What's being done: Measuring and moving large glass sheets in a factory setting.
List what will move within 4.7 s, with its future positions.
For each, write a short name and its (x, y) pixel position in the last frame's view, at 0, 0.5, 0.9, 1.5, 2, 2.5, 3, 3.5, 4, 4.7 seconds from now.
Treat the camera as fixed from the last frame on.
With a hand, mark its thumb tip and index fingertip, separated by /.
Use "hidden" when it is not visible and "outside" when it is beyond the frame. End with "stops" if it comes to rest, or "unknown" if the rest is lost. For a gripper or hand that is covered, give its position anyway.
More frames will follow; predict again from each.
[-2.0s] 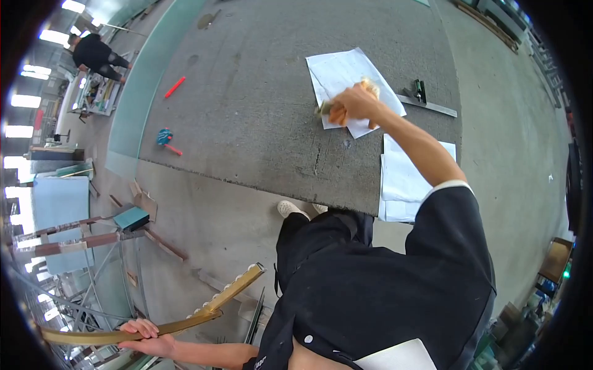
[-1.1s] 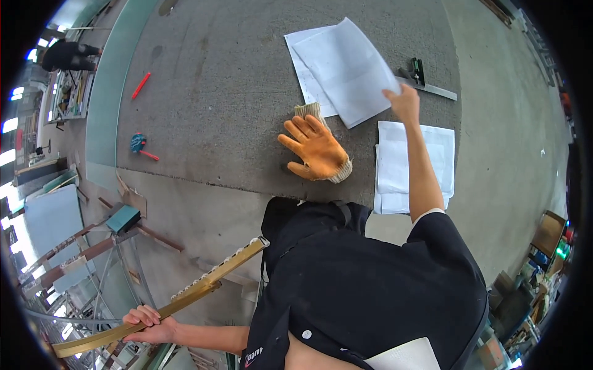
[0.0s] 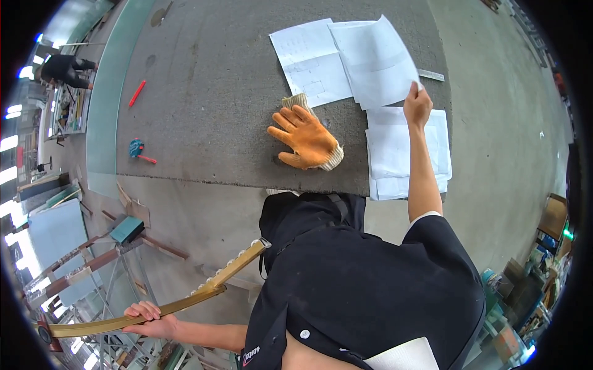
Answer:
gold T-shaped glass cutter: (104, 326) (120, 334) (124, 336) (131, 331) (133, 334) (134, 336) (136, 337) stops
white paper sheet: (382, 63) (397, 51) (389, 55) (382, 63) stops
white paper sheet: (350, 60) (329, 71) stops
left hand: (122, 329)/(136, 314) (129, 341)/(142, 322) (132, 344)/(145, 324) (131, 341)/(146, 323) (134, 345)/(147, 326) (135, 348)/(147, 329) (137, 348)/(148, 328) (139, 352)/(145, 331) stops
right hand: (413, 84)/(413, 85) (428, 85)/(421, 92) (420, 83)/(421, 88) (405, 84)/(409, 85) (401, 88)/(409, 85) (401, 87)/(407, 82) (403, 86)/(408, 84) stops

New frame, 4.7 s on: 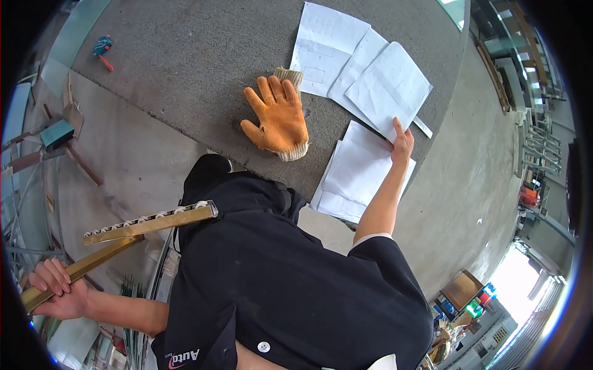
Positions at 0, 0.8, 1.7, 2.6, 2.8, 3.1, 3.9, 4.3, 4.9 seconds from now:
white paper sheet: (389, 90) (390, 90) (381, 78) (408, 80) (366, 85) (375, 64) stops
white paper sheet: (359, 166) (359, 166) (359, 166) (359, 166) (359, 166) (359, 166) (367, 171) (381, 179) (407, 150)
right hand: (395, 119)/(396, 120) (390, 121)/(394, 120) (385, 110)/(386, 109) (407, 116)/(401, 121) (382, 110)/(383, 117) (420, 156)/(421, 159) (396, 204)/(396, 202) (404, 216)/(403, 216) (413, 203)/(411, 203)

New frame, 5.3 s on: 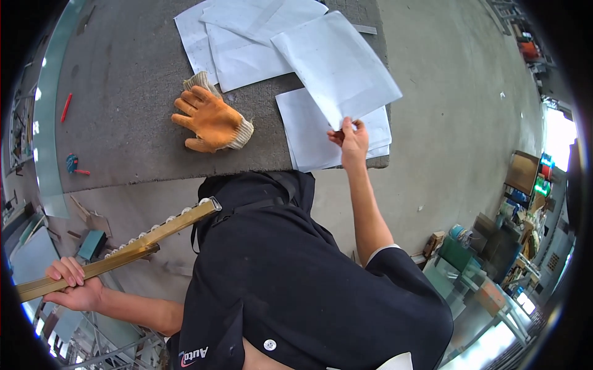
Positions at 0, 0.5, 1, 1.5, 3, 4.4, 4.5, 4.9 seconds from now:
gold T-shaped glass cutter: (42, 287) (42, 282) (35, 263) (143, 106) (219, 119) (275, 85) (275, 83) (263, 72)
white paper sheet: (338, 69) (311, 85) stops
left hand: (47, 299)/(59, 275) (45, 294)/(57, 272) (42, 274)/(60, 264) (118, 196)/(136, 209) (181, 191)/(179, 210) (190, 224)/(195, 243) (191, 227)/(192, 245) (187, 79)/(212, 76)
right hand: (346, 118)/(346, 122) (315, 128)/(314, 148) (370, 59)/(364, 72) (312, 28)/(300, 46) (240, 96)/(233, 100) (344, 1)/(319, 6) (341, 0)/(317, 5) outside/(301, 6)

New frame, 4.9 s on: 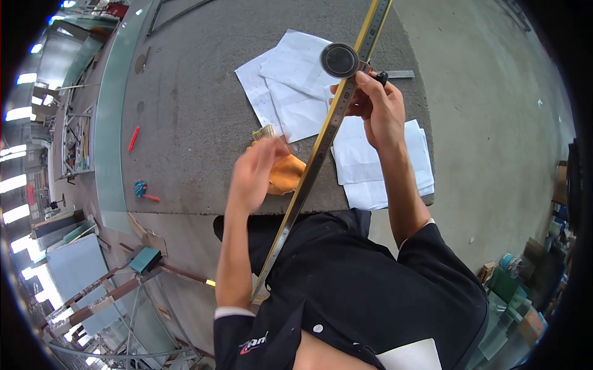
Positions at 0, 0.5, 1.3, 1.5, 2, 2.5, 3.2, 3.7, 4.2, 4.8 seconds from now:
gold T-shaped glass cutter: (324, 139) (338, 102) (358, 64) (361, 65) (363, 72) (368, 77) (365, 80) (368, 82) (369, 88) (368, 88)
left hand: (267, 145)/(284, 138) (309, 22)/(372, 63) outside/(386, 65) (319, 3)/(391, 70) (322, 11)/(394, 76) (327, 19)/(397, 81) (315, 25)/(388, 78) unknown
right hand: (364, 75)/(347, 78) (368, 51)/(362, 55) (394, 24)/(373, 20) (399, 30)/(378, 23) (412, 54)/(423, 20) (411, 59)/(426, 25) (402, 63)/(419, 29) (408, 66)/(435, 31) (417, 73)/(438, 41) (424, 69)/(437, 39)

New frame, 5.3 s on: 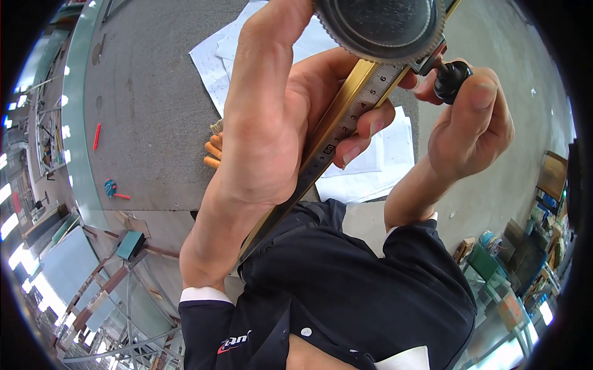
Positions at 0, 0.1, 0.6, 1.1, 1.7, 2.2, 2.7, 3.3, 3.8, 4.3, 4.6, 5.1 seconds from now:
gold T-shaped glass cutter: (347, 116) (348, 116) (343, 110) (330, 106) (315, 124) (295, 134) (274, 133) (192, 114) (143, 152) (131, 182) (119, 201) (103, 218)
right hand: (478, 99)/(449, 61) (488, 86)/(443, 64) (465, 41)/(439, 100) (431, 33)/(405, 75) (360, 49)/outside (367, 46)/outside (255, 190)/(253, 191) (197, 222)/(205, 235) (185, 222)/(193, 231) (167, 221)/(178, 234) (155, 225)/(166, 235) (127, 242)/(137, 243)

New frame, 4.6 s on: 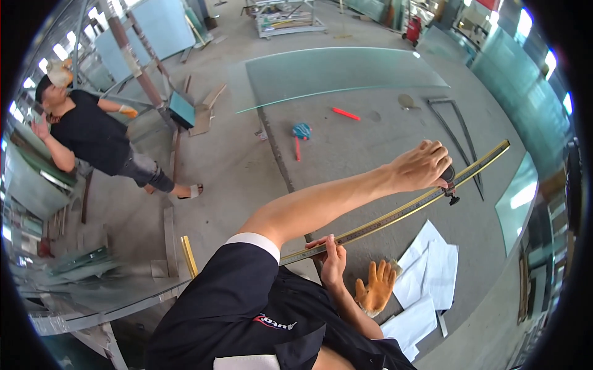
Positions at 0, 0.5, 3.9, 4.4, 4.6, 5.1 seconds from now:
gold T-shaped glass cutter: (385, 220) (306, 145) (275, 73) (284, 70) (292, 69) (289, 53)
left hand: (444, 191)/(444, 161) (193, 185)/(191, 183) (225, 86)/(229, 89) stops
right hand: (333, 237)/(317, 244) (267, 167)/(261, 177) unknown

